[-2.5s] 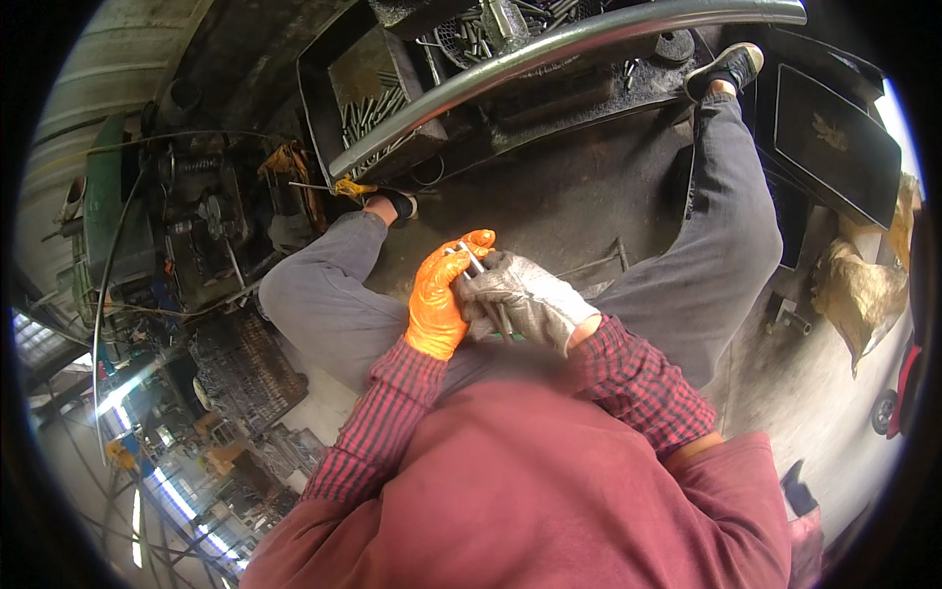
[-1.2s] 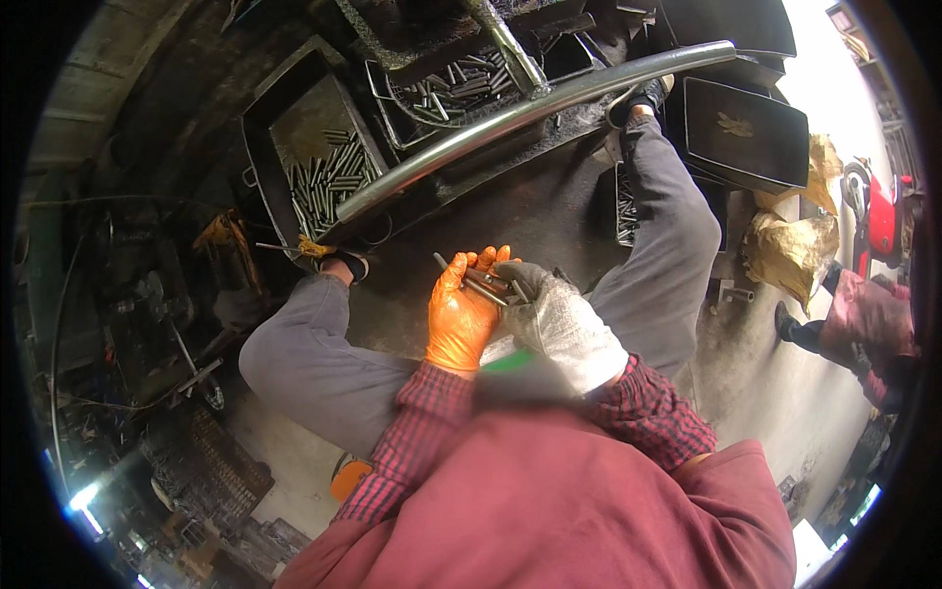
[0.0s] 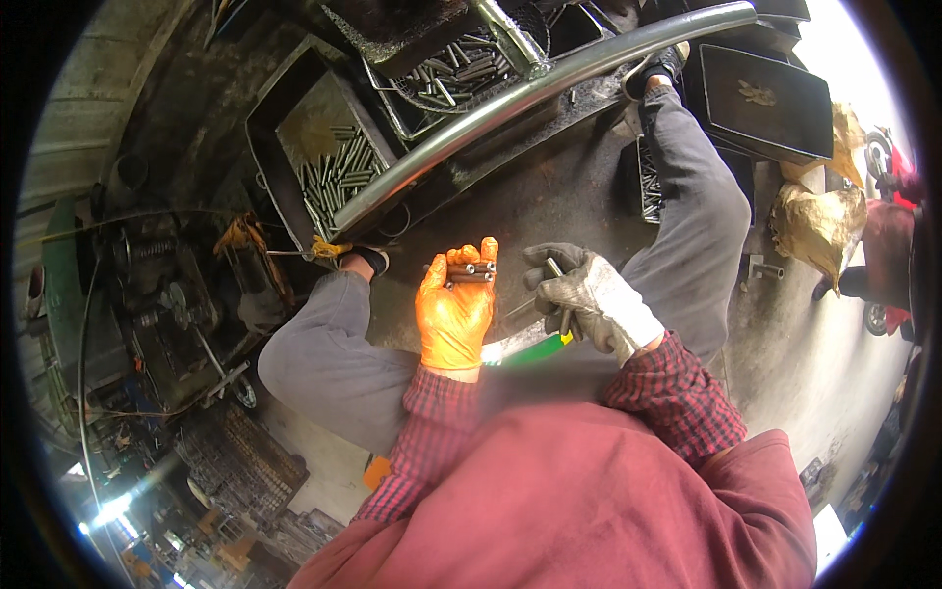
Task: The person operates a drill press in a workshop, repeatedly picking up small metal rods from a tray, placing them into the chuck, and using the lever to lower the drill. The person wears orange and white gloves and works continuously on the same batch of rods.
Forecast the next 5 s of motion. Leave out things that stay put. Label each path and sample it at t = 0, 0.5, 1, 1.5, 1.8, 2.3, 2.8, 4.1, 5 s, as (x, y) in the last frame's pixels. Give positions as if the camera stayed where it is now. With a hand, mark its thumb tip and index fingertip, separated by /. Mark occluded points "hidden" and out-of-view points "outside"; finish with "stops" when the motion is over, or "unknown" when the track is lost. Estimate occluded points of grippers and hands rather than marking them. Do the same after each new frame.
small bunch of metal rods: (468, 272) (465, 271) (592, 294) (618, 291) (663, 286) (757, 215) hidden hidden hidden
bundle of hollow metal rods: (561, 292) (566, 264) hidden hidden hidden (768, 347) (740, 321) (537, 315) (517, 319)
left hand: (436, 255)/(447, 258) (457, 241)/(471, 226) (608, 313)/(606, 300) (629, 322)/(628, 289) (678, 313)/(670, 276) (772, 189)/(743, 152) (671, 235)/(696, 230) (562, 327)/(559, 309) (543, 328)/(538, 311)
right hand: (539, 293)/(529, 256) (553, 288)/(536, 246) (682, 307)/(679, 233) (723, 303)/(711, 229) (739, 316)/(727, 250) (779, 324)/(773, 300) (766, 266)/(734, 245) (656, 217)/(574, 205) (592, 226)/(552, 227)

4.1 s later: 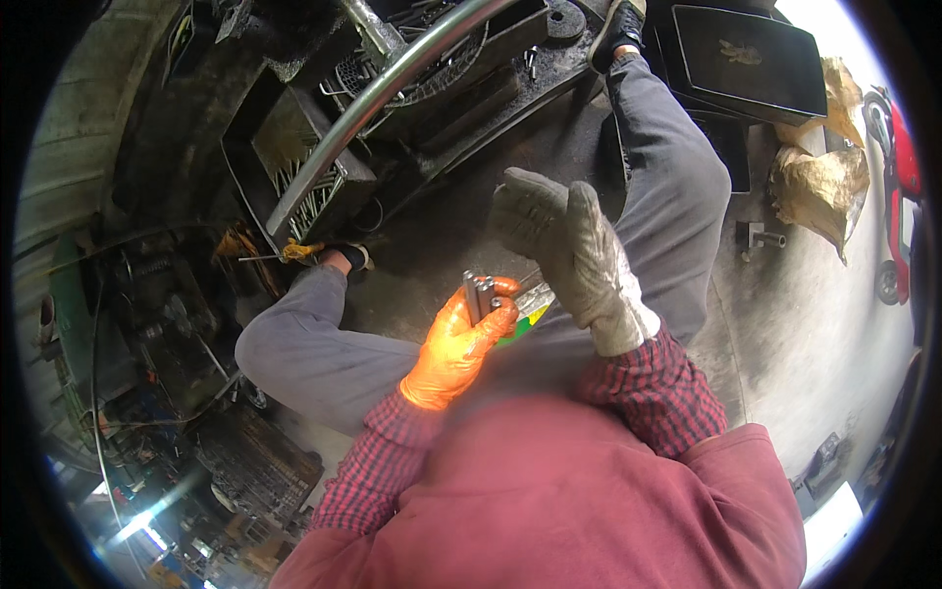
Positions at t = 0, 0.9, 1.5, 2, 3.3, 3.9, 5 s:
bundle of hollow metal rods: (481, 297) (462, 302) (428, 323) (413, 308) (390, 295) (384, 298) (204, 315)
left hand: (506, 308)/(506, 290) (491, 310)/(483, 294) (466, 311)/(447, 298) (450, 300)/(436, 284) (363, 276)/(378, 263) (352, 280)/(368, 270) (187, 321)/(188, 309)
right hand: (586, 183)/(509, 182) (528, 201)/(494, 206) (481, 298)/(465, 280) (455, 325)/(459, 310) (485, 303)/(473, 293) (486, 306)/(476, 295) (319, 262)/(303, 224)

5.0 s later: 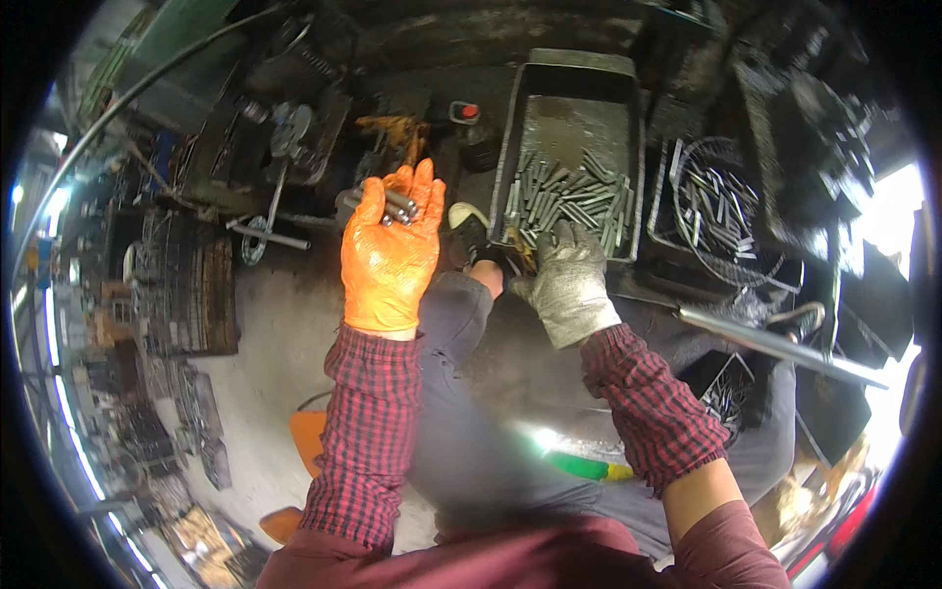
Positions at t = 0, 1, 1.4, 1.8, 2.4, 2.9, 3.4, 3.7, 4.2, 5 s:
bundle of hollow metal rods: (397, 205) (396, 205) (390, 204) (377, 202) (363, 247) (352, 268) (355, 289) (351, 289) (343, 281) (334, 291)
yellow air blow gun with long nozzle: (521, 253) (561, 360) (549, 354) (550, 361) (632, 477) (606, 485) (592, 499) (583, 504) (584, 486) (612, 257)
left hand: (365, 182)/(388, 176) (367, 183)/(380, 186) (364, 182)/(377, 187) (363, 181)/(380, 182) (355, 226)/(359, 218) (341, 249)/(345, 229) (349, 277)/(348, 256) (347, 264)/(344, 257) (336, 269)/(335, 254) (334, 275)/(329, 261)
right hand: (523, 279)/(545, 235) (550, 361)/(557, 328) (536, 363)/(550, 332) (546, 367)/(560, 335) (608, 471)/(621, 417) (591, 467)/(611, 420) (566, 485)/(591, 436) (558, 495)/(587, 448) (557, 481)/(587, 428) (598, 270)/(612, 245)

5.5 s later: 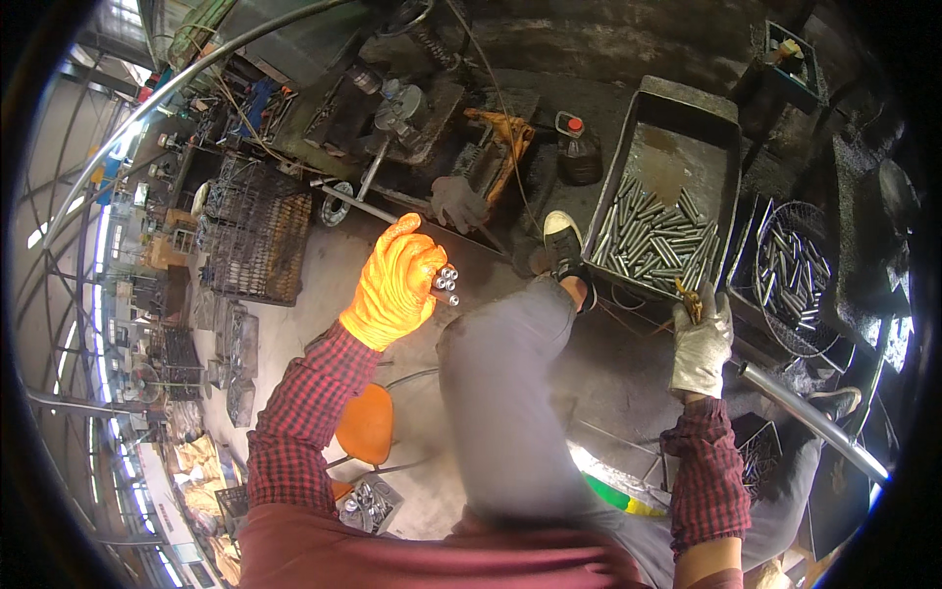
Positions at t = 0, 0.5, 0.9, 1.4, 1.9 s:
bundle of hollow metal rods: (445, 284) (453, 306) (667, 413) outside hidden
left hand: (430, 271)/(442, 255) (427, 290)/(450, 279) (677, 424)/(676, 416) (794, 571)/(824, 520) (710, 394)/(728, 367)
right hand: (682, 310)/(708, 284) (683, 356)/(719, 327) (743, 428)/(762, 408) unknown

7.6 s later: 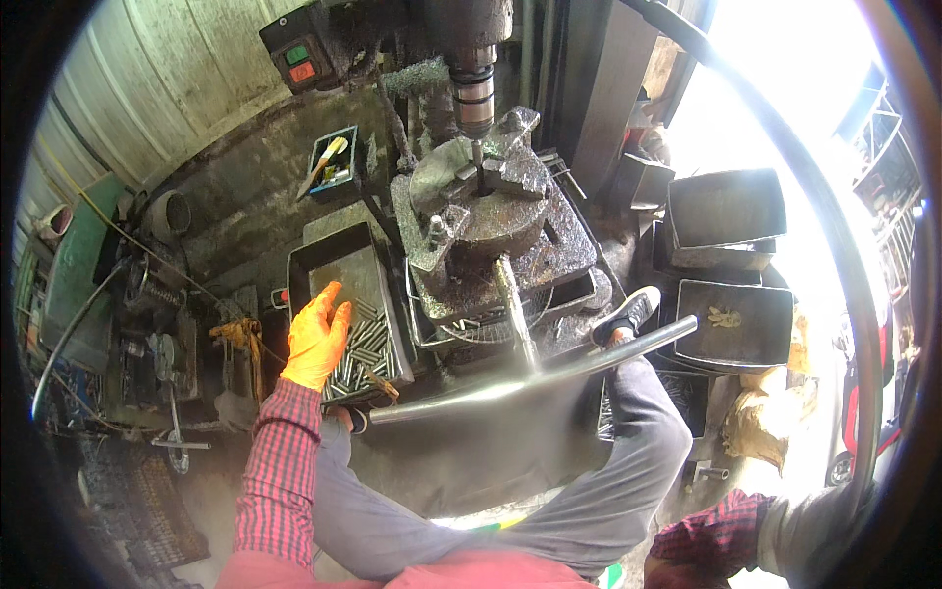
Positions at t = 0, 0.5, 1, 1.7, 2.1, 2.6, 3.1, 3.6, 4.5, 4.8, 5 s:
long drill press feed lever: hidden hidden (810, 214) (822, 218) (822, 198) (825, 200) (846, 204) (855, 208) (881, 205) (854, 177) (854, 177)
left hand: (344, 308)/(335, 285) (335, 311)/(337, 288) (350, 311)/(346, 290) (334, 302)/(335, 283) (331, 311)/(328, 272) (346, 319)/(333, 284) (348, 322)/(332, 287) (355, 322)/(339, 284) (376, 345)/(361, 299) (450, 414)/(446, 361) (436, 404)/(451, 374)

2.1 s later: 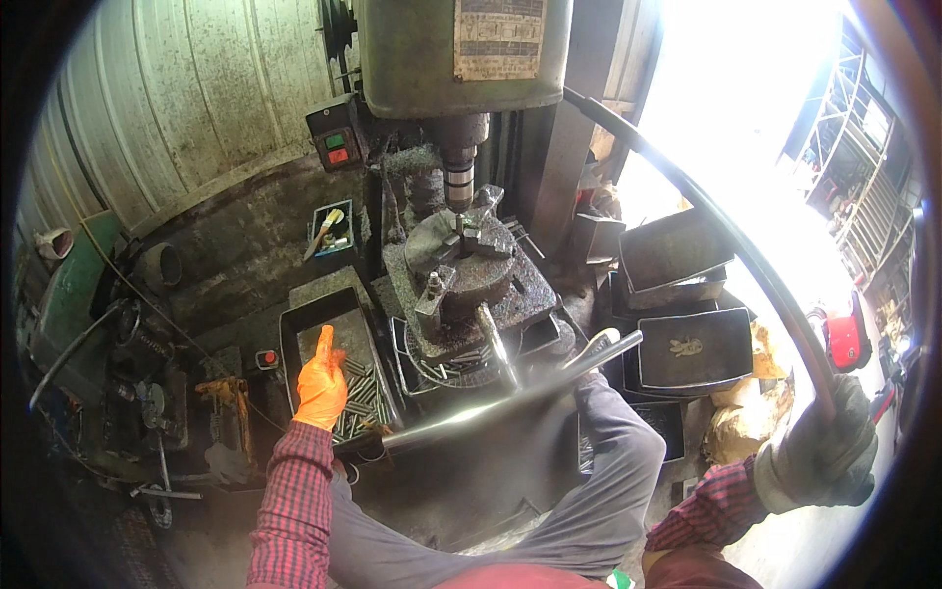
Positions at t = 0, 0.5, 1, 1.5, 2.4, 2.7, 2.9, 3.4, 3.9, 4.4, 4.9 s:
long drill press feed lever: (721, 218) (728, 219) (739, 216) (749, 216) (789, 206) (763, 193) stops
single small metal rod: (459, 228) (459, 228) (459, 228) (459, 228) (459, 228) (459, 228) (459, 228) (459, 228) (460, 219) (457, 219) (411, 226)
left hand: (332, 361)/(330, 326) (346, 367)/(334, 337) (349, 370)/(332, 339) (355, 370)/(340, 337) (382, 382)/(367, 345) (447, 442)/(439, 397) (432, 438)/(442, 412) (488, 425)/(484, 384) (462, 233)/(453, 232) (459, 232)/(448, 229) (396, 235)/(390, 237)
right hand: (847, 400)/(850, 411) (852, 398)/(848, 417) (865, 367)/(862, 383) (872, 344)/(881, 352) (850, 306)/(863, 300) (649, 307)/(648, 295) (642, 307)/(608, 311) (587, 295)/(556, 320) (435, 450)/(444, 367) (460, 474)/(431, 425) (592, 442)/(593, 414)

